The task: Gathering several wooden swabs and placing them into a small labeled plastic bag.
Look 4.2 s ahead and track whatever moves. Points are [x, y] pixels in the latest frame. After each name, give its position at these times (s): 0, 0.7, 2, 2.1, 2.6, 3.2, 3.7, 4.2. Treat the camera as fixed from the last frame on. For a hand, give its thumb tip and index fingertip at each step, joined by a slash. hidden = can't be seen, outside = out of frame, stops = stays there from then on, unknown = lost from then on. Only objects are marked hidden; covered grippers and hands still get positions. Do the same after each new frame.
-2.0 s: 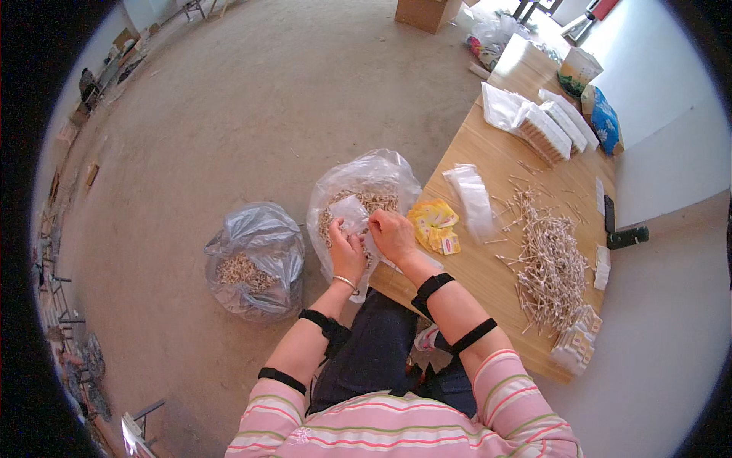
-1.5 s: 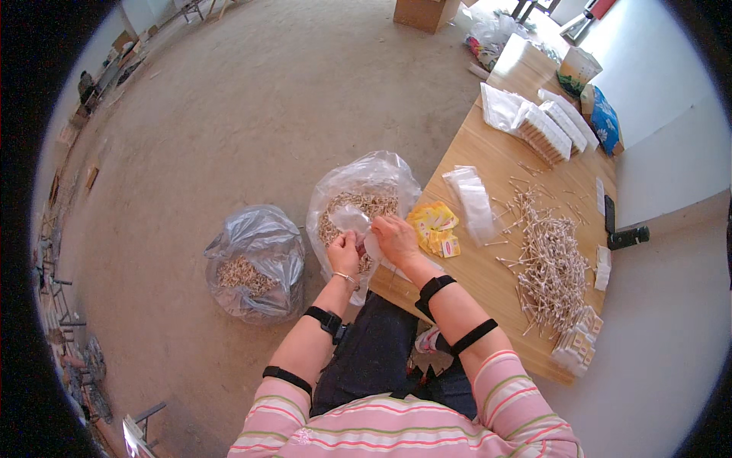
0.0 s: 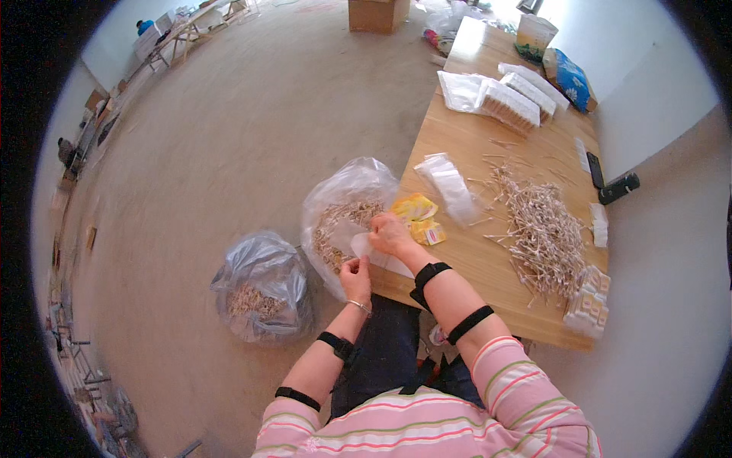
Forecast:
bunch of wooden cotton swabs: hidden hidden hidden hidden hidden hidden [478, 260] [470, 273]
left hand: [365, 255]/[367, 263] [364, 259]/[353, 235] [462, 289]/[470, 265] [461, 288]/[468, 265] [465, 289]/[470, 269] [468, 254]/[471, 231] [469, 264]/[471, 257] [457, 273]/[459, 268]
right hand: [373, 232]/[377, 234] [416, 239]/[419, 227] [508, 263]/[525, 246] [490, 272]/[503, 251] [482, 261]/[495, 242] [497, 278]/[510, 260] [507, 272]/[517, 261] [498, 269]/[503, 264]

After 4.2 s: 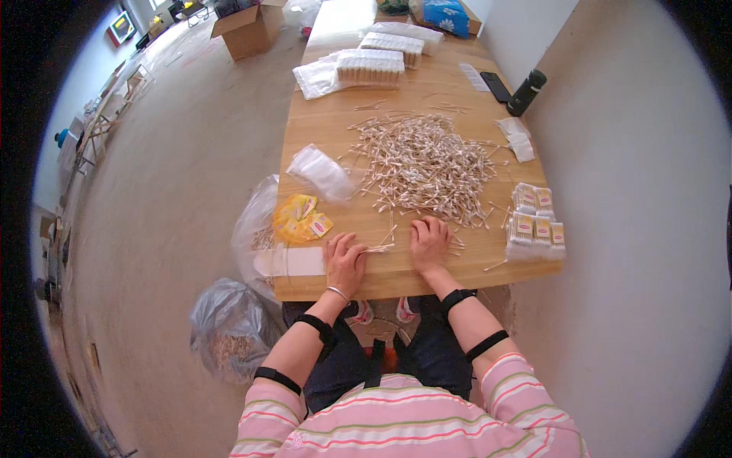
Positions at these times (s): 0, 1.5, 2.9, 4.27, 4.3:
left hand: [363, 253]/[362, 247] [367, 260]/[365, 243] [370, 260]/[372, 255] [370, 266]/[361, 241] [370, 267]/[361, 241]
right hand: [409, 231]/[414, 223] [410, 219]/[409, 211] [416, 250]/[415, 246] [395, 258]/[406, 241] [394, 260]/[407, 242]

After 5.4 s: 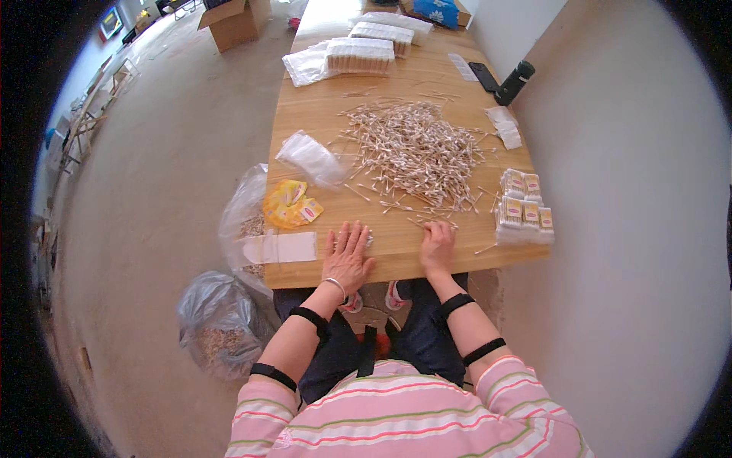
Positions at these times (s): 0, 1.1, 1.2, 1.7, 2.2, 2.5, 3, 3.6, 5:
bunch of wooden cotton swabs: [361, 238] [349, 247] [350, 249] [354, 241] [349, 241] stops
left hand: [372, 259]/[365, 228] [330, 243]/[326, 222] [330, 242]/[327, 222] [323, 231]/[318, 216] [329, 227]/[325, 212] [331, 226]/[329, 212] [327, 226]/[329, 212] [328, 224]/[333, 211] [359, 277]/[351, 250]
right hand: [426, 230]/[426, 227] [346, 268]/[357, 231] [346, 271]/[357, 233] [371, 235]/[382, 208] [365, 229]/[370, 205] [360, 229]/[362, 208] [360, 232]/[361, 212] [345, 269]/[359, 227] [357, 262]/[358, 225]

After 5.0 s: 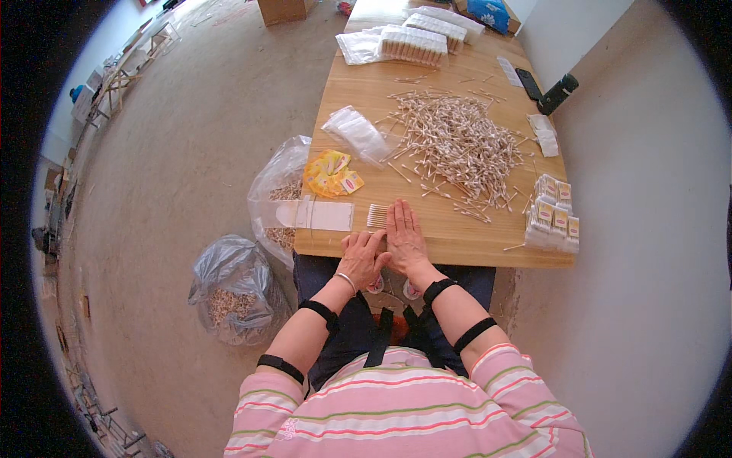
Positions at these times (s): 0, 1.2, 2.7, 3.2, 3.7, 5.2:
bunch of wooden cotton swabs: [382, 216] [383, 214] [384, 218] [383, 222] [383, 222] [350, 222]
left hand: [388, 255]/[384, 228] [391, 245]/[381, 220] [389, 234]/[381, 211] [381, 238]/[379, 211] [380, 237]/[380, 207] [335, 210]/[341, 199]
right hand: [386, 241]/[394, 205] [387, 242]/[394, 205] [384, 240]/[394, 205] [377, 249]/[393, 206] [376, 247]/[394, 205] [344, 244]/[360, 215]

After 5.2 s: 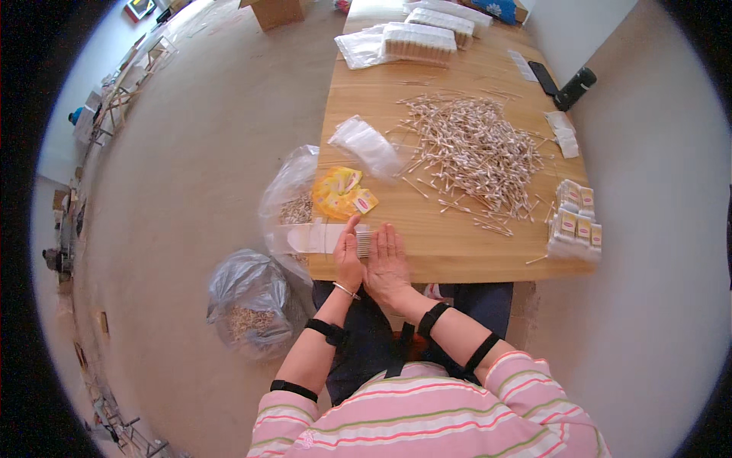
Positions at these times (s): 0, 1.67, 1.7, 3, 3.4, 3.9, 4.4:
bunch of wooden cotton swabs: [366, 242] [343, 240] [344, 239] [305, 239] [311, 239] [318, 237] [319, 237]
left hand: [349, 232]/[355, 217] [328, 230]/[331, 216] [331, 231]/[330, 216] [292, 230]/[278, 216] [305, 223]/[305, 226] [303, 223]/[304, 228] [301, 224]/[300, 230]
right hand: [360, 264]/[376, 232] [339, 262]/[351, 227] [340, 262]/[352, 227] [303, 261]/[316, 223] [309, 259]/[315, 223] [365, 215]/[370, 201] [379, 205]/[380, 204]

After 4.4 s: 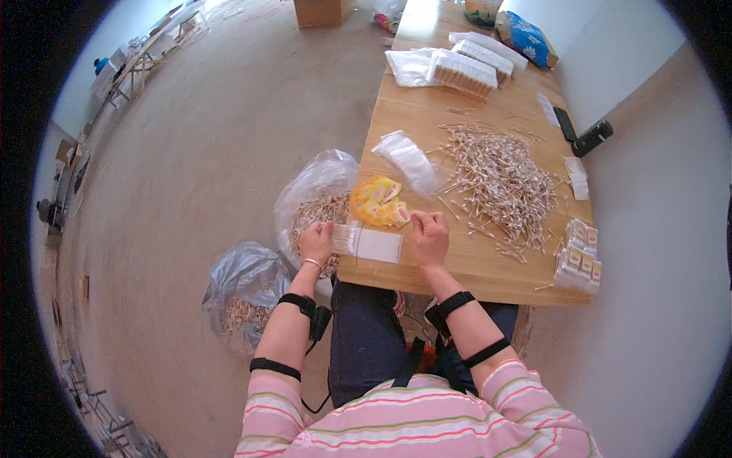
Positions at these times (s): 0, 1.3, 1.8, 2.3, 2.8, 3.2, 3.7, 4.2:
yellow paper label: [415, 221] [348, 233] [339, 235] stops
left hand: [330, 223]/[327, 229] [338, 219]/[335, 224] [331, 220]/[329, 225] [427, 258]/[433, 241] [437, 252]/[436, 248] [436, 257]/[437, 253] [440, 256]/[444, 243] [437, 258]/[442, 248]
right hand: [415, 218]/[415, 217] [354, 232]/[358, 234] [445, 210]/[455, 203] [443, 258]/[442, 248] [469, 256]/[466, 245] [475, 241]/[477, 238] [505, 259]/[514, 244] [478, 242]/[477, 237]

